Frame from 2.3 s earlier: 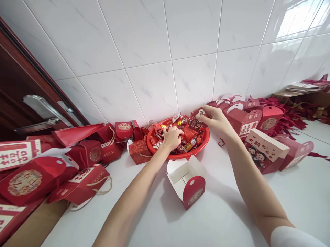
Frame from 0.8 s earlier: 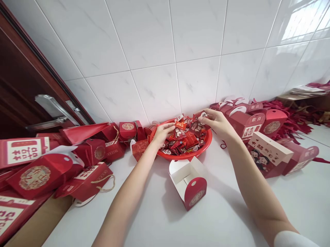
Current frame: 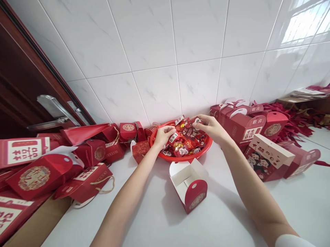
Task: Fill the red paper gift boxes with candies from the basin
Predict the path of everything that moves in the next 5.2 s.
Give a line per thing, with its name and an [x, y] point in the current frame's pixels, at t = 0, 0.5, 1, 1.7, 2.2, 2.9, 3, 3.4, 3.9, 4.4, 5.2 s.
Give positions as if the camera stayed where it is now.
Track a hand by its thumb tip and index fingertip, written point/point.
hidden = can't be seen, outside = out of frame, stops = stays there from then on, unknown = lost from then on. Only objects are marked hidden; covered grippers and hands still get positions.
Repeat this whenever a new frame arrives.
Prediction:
red gift box with rounded flaps: [189, 186] [189, 186] [189, 186] [189, 186] [189, 186] [190, 189] [190, 189] [191, 189] [190, 193] [194, 197] [202, 193]
red and white wrapped candies: [195, 124] [192, 125] [192, 126] [192, 126] [191, 161] [187, 189] [187, 189] [187, 189] [187, 189] hidden hidden
small candy with white label: hidden hidden hidden [178, 132] [178, 191] hidden hidden hidden hidden hidden hidden
left hand: [179, 129]/[175, 129] [180, 146]/[181, 137] [181, 133]/[182, 138] [181, 129]/[181, 126] [177, 158]/[176, 164] [180, 177]/[179, 174] [180, 178]/[179, 173] [180, 179]/[179, 173] [182, 181]/[182, 177] [192, 175]/[190, 164] [205, 202]/[210, 183]
right hand: [191, 124]/[190, 123] [188, 126]/[185, 124] [188, 126]/[186, 124] [187, 125]/[187, 121] [182, 165]/[181, 169] [187, 169]/[184, 169] [190, 167]/[189, 167] [206, 179]/[207, 174] [201, 204]/[197, 200] [197, 193]/[197, 180] [204, 195]/[207, 176]

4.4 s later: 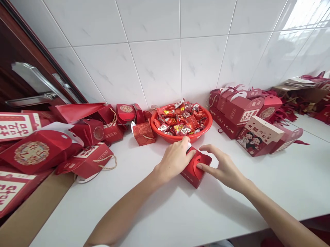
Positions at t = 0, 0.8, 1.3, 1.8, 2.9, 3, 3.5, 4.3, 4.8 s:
red gift box with rounded flaps: [196, 167] [203, 163] [209, 162] [328, 175] [286, 148] stops
left hand: [193, 150]/[191, 142] [205, 171]/[210, 156] [213, 163]/[216, 158] [201, 152]/[203, 148] [152, 145]/[155, 140] [146, 142]/[148, 138] [121, 129]/[124, 126] [128, 109]/[126, 106] [121, 105]/[119, 98]
right hand: [199, 163]/[199, 154] [205, 165]/[207, 151] [204, 166]/[209, 151] [321, 168]/outside [320, 126]/outside [303, 122]/[313, 118] [264, 173]/[265, 172] [255, 172]/[257, 168] [250, 171]/[251, 166]

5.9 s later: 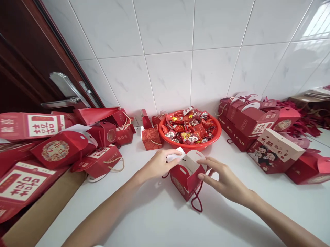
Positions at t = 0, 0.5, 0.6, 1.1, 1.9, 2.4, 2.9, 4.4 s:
yellow and red candy packet: hidden hidden hidden hidden [188, 135] [186, 134] [193, 124] [202, 117]
left hand: [181, 159]/[184, 157] [174, 186]/[179, 153] [174, 186]/[177, 154] [172, 173]/[176, 152] [181, 138]/[187, 135] [184, 140]/[187, 130] [185, 134]/[186, 128] [192, 142]/[192, 139]
right hand: [199, 173]/[194, 165] [204, 167]/[197, 162] [207, 174]/[198, 162] [207, 177]/[200, 152] [190, 130]/[188, 130] [187, 136]/[186, 129] [195, 124]/[197, 122] [204, 117]/[207, 117]

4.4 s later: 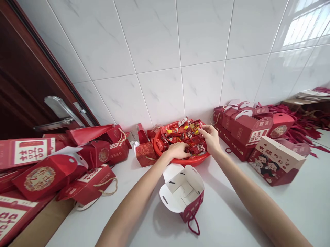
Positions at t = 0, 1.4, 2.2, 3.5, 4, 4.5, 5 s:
yellow and red candy packet: [196, 128] [199, 127] [198, 131] [200, 127] [193, 138] [180, 168] [183, 200]
small red wrapped candies: hidden [179, 135] [188, 132] [184, 129] [178, 153] [181, 198] hidden
left hand: [189, 155]/[189, 151] [173, 134]/[178, 134] [186, 136]/[187, 135] [185, 132]/[185, 126] [177, 158]/[181, 148] [169, 181]/[173, 174] [170, 195]/[174, 182]
right hand: [197, 128]/[202, 128] [201, 125]/[205, 128] [192, 131]/[196, 127] [195, 128]/[202, 126] [182, 150]/[187, 131] [171, 168]/[171, 165] [187, 177]/[185, 176]

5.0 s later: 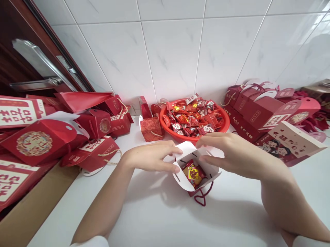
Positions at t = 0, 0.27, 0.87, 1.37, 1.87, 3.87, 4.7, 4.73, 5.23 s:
red gift box with red cord handles: [195, 172] [196, 172] [199, 175] [199, 177] [192, 172] outside [329, 122] outside outside
left hand: [182, 169]/[183, 158] [184, 175]/[184, 159] [189, 184]/[191, 181] [201, 179]/[205, 169] [196, 173]/[191, 159] [194, 158]/[200, 147] [196, 158]/[199, 153] stops
right hand: [203, 154]/[199, 153] [218, 182]/[210, 166] [210, 161]/[205, 156] [215, 173]/[207, 171] [222, 185]/[211, 182] outside outside outside [307, 120]/outside

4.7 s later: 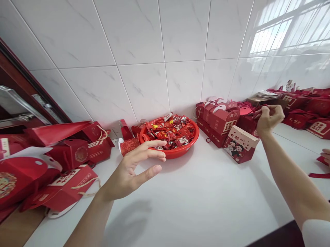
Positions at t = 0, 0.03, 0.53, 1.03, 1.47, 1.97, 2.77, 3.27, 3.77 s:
tall red gift box with window: [58, 132] [58, 132] [58, 132] [58, 132] [58, 132] [49, 136] [151, 137] [152, 163] [157, 171]
left hand: [161, 166]/[165, 162] [161, 166]/[165, 162] [161, 167]/[166, 163] [162, 169]/[167, 166] [166, 166]/[169, 163] [99, 120]/[93, 115] [156, 146]/[152, 137] [175, 167]/[179, 156] [162, 162]/[167, 148]
right hand: [261, 108]/[265, 108] [260, 108]/[266, 108] [246, 123]/[267, 112] [242, 124]/[255, 112] [259, 113]/[265, 107] [196, 162]/[191, 164] [186, 146]/[184, 150] [176, 152]/[174, 153] [162, 156]/[163, 157]

